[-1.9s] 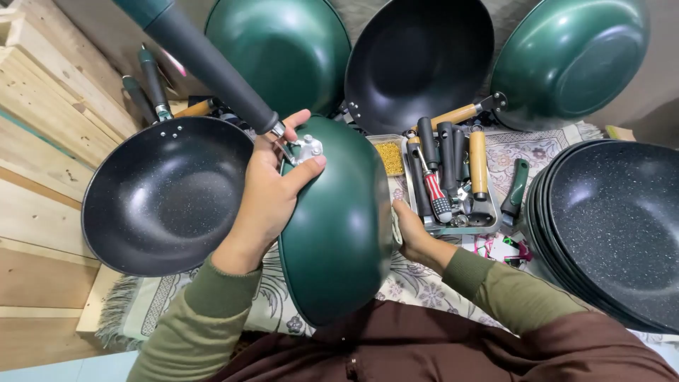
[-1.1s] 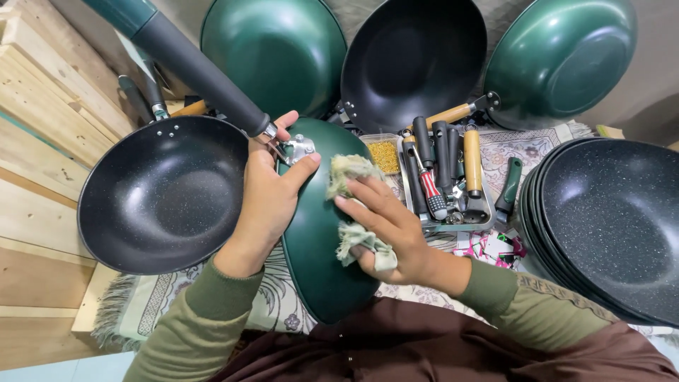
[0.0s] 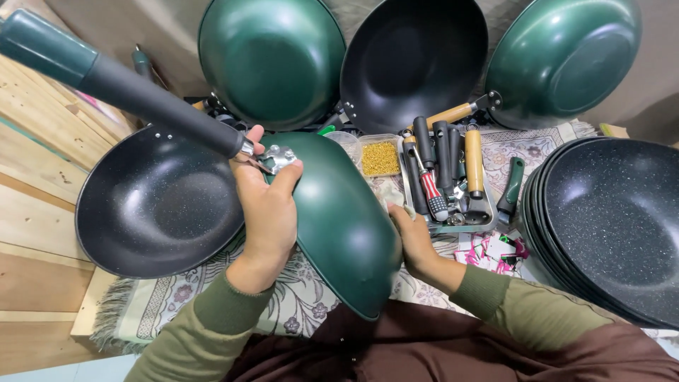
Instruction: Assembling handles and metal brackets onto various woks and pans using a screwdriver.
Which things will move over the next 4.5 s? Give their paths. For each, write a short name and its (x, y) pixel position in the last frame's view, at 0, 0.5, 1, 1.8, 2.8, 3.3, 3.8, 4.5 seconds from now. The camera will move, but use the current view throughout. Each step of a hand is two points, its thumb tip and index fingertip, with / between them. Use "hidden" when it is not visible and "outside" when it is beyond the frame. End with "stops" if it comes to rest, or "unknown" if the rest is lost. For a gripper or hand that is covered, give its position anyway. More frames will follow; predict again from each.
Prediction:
green wok with grey-green handle: (337, 223) (330, 225) (344, 227) (343, 219) (342, 221) (356, 206) (376, 196) (366, 186)
pale wiping cloth: (394, 202) (379, 241) (391, 190) (395, 212) (406, 235) (411, 246) stops
left hand: (302, 167)/(264, 132) (301, 170)/(267, 145) (311, 175)/(276, 139) (307, 164)/(272, 143) (304, 165)/(274, 145) (304, 166)/(266, 134) (359, 191)/(329, 139) (296, 151)/(308, 136)
right hand: (384, 203)/(384, 219) (376, 278)/(361, 225) (379, 193)/(362, 177) (386, 188)/(386, 206) (403, 235)/(406, 239) (403, 177)/(391, 168) (439, 231)/(382, 163) (445, 156)/(422, 135)

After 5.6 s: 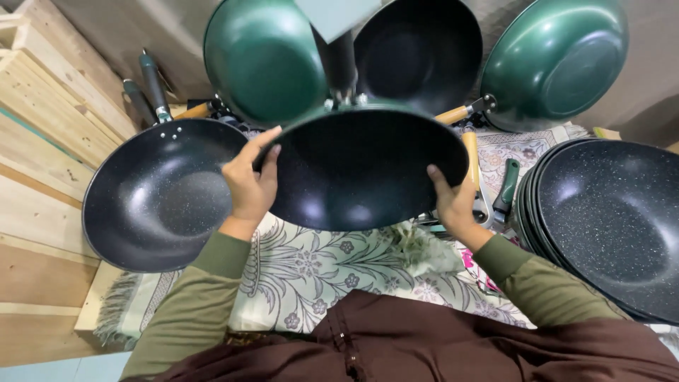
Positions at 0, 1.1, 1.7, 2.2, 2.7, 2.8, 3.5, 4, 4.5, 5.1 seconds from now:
green wok with grey-green handle: (361, 168) (228, 170) (148, 184) (146, 197) (155, 202) (155, 202) (167, 202) stops
left hand: (274, 143)/(281, 130) (108, 188)/(101, 155) (60, 227)/(47, 181) (59, 230)/(45, 207) (70, 231)/(55, 210) (70, 230)/(56, 209) (94, 230)/(70, 214) (107, 226)/(72, 209) (108, 221)/(71, 215) (104, 225)/(70, 214)
right hand: (427, 152)/(432, 163) (329, 148)/(324, 104) (257, 185)/(254, 142) (232, 203)/(232, 161) (236, 204)/(241, 171) (238, 204)/(242, 171) (238, 207)/(251, 166) (221, 206)/(254, 183) (227, 213)/(250, 187) (223, 220)/(250, 192)

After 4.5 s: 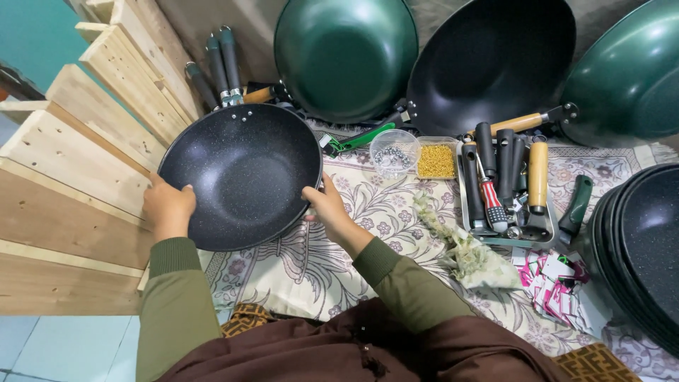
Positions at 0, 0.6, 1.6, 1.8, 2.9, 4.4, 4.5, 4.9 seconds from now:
green wok with grey-green handle: (240, 176) (241, 180) (260, 163) stops
speckled wok without handle: (656, 242) (656, 242) (656, 242) (656, 242) outside outside outside (637, 125)
left hand: (183, 188)/(153, 179) (180, 191)/(152, 178) (532, 189)/(535, 172) (599, 207)/(601, 197) (660, 209)/outside outside outside (468, 127)/(462, 95)
right hand: (297, 194)/(316, 170) (295, 201)/(318, 176) (570, 169)/(590, 143) (668, 168)/outside outside outside outside outside

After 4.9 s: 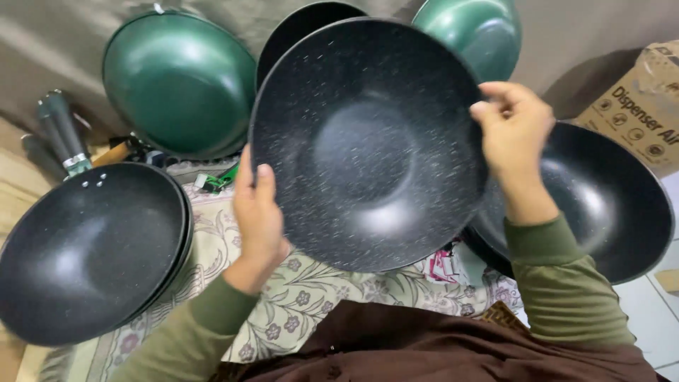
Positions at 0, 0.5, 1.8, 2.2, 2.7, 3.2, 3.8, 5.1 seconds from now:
speckled wok without handle: (368, 145) (295, 251) (284, 276) stops
left hand: (266, 170)/(257, 140) (217, 244)/(206, 222) (215, 242)/(218, 219) (220, 232)/(223, 209) (233, 214)/(237, 194) (244, 207)/(252, 190) (262, 213)/(258, 187) (282, 227)/(284, 186)
right hand: (482, 111)/(485, 88) (371, 203)/(377, 192) (350, 214)/(337, 197) (347, 206)/(339, 195) (349, 209)/(350, 207) (349, 208)/(348, 204) (349, 211)/(348, 210) (348, 204)/(343, 202)

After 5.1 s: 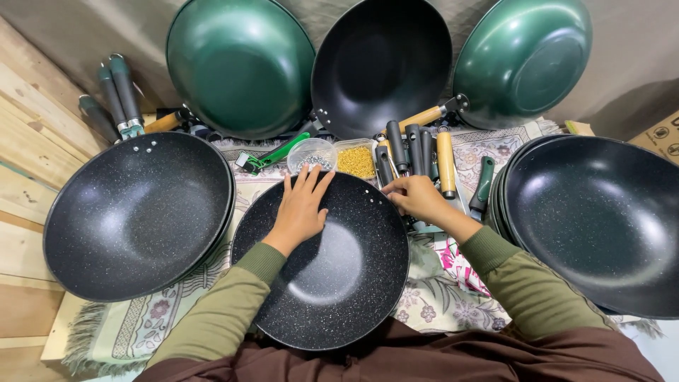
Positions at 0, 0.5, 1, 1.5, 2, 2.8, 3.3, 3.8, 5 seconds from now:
loose wooden handle: (446, 163) (446, 163) (446, 163) (446, 163) (456, 146) (467, 135) (465, 134) (477, 125) (427, 160)
left hand: (323, 210)/(331, 170) (326, 213)/(337, 172) (326, 212)/(338, 171) (351, 191)/(354, 166) (438, 182)/(438, 178) (435, 172)/(434, 173) (436, 175)/(436, 173) (440, 179)/(435, 169) (339, 180)/(324, 175)
right hand: (392, 197)/(386, 193) (394, 208)/(394, 208) (395, 207)/(395, 209) (426, 176)/(426, 176) (442, 168)/(452, 158) (445, 164)/(457, 140) (442, 167)/(456, 139) (445, 172)/(466, 133) (412, 164)/(412, 146)

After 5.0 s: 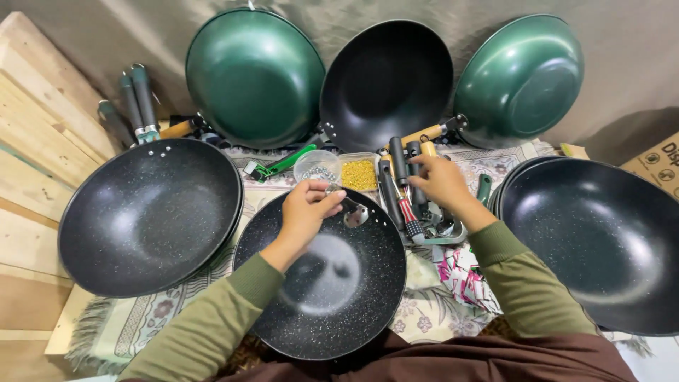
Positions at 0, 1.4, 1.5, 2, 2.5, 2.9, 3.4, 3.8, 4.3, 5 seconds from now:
metal handle bracket: (351, 209) (345, 225) (346, 224) (344, 221) (345, 221) (345, 222) (356, 228) (378, 205) (384, 201) (385, 205)
left hand: (342, 191)/(328, 187) (333, 237)/(330, 214) (333, 235)/(329, 214) (329, 231)/(330, 223) (329, 232)/(331, 227) (331, 232)/(333, 228) (345, 238)/(343, 234) (361, 224)/(360, 224) (417, 268)/(387, 235) (417, 293)/(398, 251)
right hand: (411, 180)/(412, 163) (359, 231)/(351, 209) (358, 230)/(352, 208) (354, 229)/(351, 209) (354, 230)/(352, 210) (347, 240)/(345, 215) (354, 232)/(353, 226) (377, 208)/(380, 207) (384, 204)/(384, 202) (385, 207)/(384, 202)

